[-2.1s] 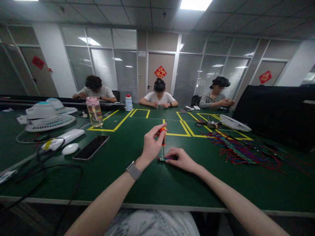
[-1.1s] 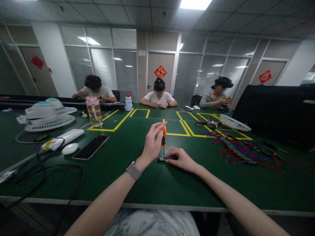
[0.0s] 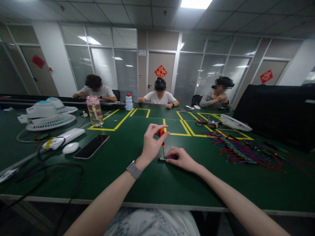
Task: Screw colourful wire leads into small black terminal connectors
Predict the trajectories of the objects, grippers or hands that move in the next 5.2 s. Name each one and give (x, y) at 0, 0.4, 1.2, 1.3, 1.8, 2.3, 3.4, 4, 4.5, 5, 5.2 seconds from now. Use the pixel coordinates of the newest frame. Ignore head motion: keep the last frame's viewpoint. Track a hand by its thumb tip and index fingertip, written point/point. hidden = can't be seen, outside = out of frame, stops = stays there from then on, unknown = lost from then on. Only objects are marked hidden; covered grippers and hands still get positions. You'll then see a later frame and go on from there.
left hand: (168, 132)/(168, 127) (162, 129)/(165, 122) (167, 132)/(168, 125) (168, 133)/(169, 128) (165, 130)/(165, 124) (160, 129)/(164, 122) (167, 132)/(168, 128) (167, 131)/(168, 128) (166, 132)/(168, 125) (164, 131)/(168, 122) (169, 134)/(170, 128)

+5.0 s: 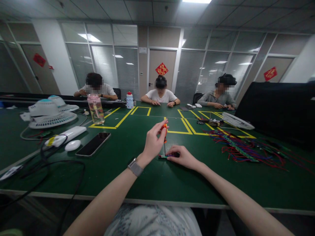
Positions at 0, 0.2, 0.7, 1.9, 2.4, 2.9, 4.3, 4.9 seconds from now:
left hand: (166, 129)/(169, 120) (170, 131)/(171, 126) (168, 130)/(170, 122) (164, 127)/(168, 119) (166, 129)/(172, 123) (172, 133)/(172, 125) (165, 128)/(170, 122) (167, 129)/(169, 125)

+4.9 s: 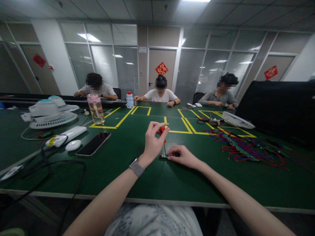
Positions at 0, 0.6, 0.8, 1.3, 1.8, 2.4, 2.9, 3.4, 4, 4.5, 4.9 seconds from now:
orange-handled screwdriver: (163, 136) (164, 135) (164, 136) (164, 135) (165, 135) (160, 133) (156, 133) stops
small black terminal connector: (164, 157) (164, 157) (164, 157) (163, 157) (163, 157) (156, 155) stops
red wire lead with green tab: (167, 155) (168, 155) (167, 155) (167, 156) (167, 156) (158, 154) (157, 154) (158, 154) stops
left hand: (167, 128)/(169, 124) (167, 129)/(167, 123) (166, 128)/(169, 123) (168, 130)/(169, 123) (164, 128)/(169, 120) (164, 128)/(167, 124) (157, 125)/(161, 121) (157, 126)/(162, 121) (162, 130)/(165, 122) (160, 129)/(164, 121) (158, 126)/(162, 119)
right hand: (168, 159)/(166, 157) (167, 158)/(166, 157) (167, 159)/(166, 157) (168, 159)/(166, 157) (166, 159)/(165, 157) (158, 158)/(157, 156) stops

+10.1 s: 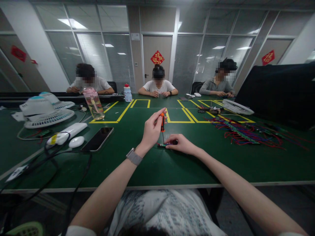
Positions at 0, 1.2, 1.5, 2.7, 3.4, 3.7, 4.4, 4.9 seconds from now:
orange-handled screwdriver: (162, 125) (162, 124) (162, 125) (157, 124) (158, 135) (160, 137) (161, 139) (153, 129)
red wire lead with green tab: (165, 145) (165, 145) (165, 144) (165, 144) (166, 144) (167, 144) (167, 142) (167, 134)
left hand: (163, 116)/(166, 108) (168, 120)/(169, 114) (165, 118)/(166, 110) (158, 115)/(157, 107) (160, 148)/(166, 136) (159, 148)/(167, 137) (160, 148)/(169, 138) (157, 135)/(159, 128)
right hand: (165, 148)/(164, 145) (165, 148)/(163, 145) (166, 148)/(166, 143) (166, 147)/(164, 148) (165, 146)/(163, 148) (166, 146)/(163, 149) (167, 144)/(165, 145) (173, 137)/(171, 138)

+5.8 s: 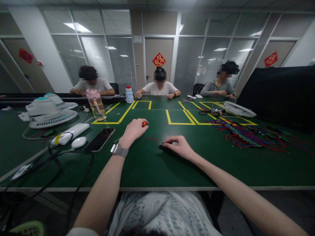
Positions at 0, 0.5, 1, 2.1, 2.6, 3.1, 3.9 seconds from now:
small black terminal connector: (164, 147) (190, 163) (256, 157) (260, 156) (261, 157) (260, 157) (264, 159)
red wire lead with green tab: (160, 142) (181, 163) (248, 153) (253, 153) (255, 154) (254, 153) (254, 157)
right hand: (164, 144)/(162, 144) (198, 169)/(191, 168) (268, 162)/(262, 159) (270, 161)/(268, 159) (269, 161)/(268, 160) (272, 164)/(263, 161) (277, 164)/(268, 161)

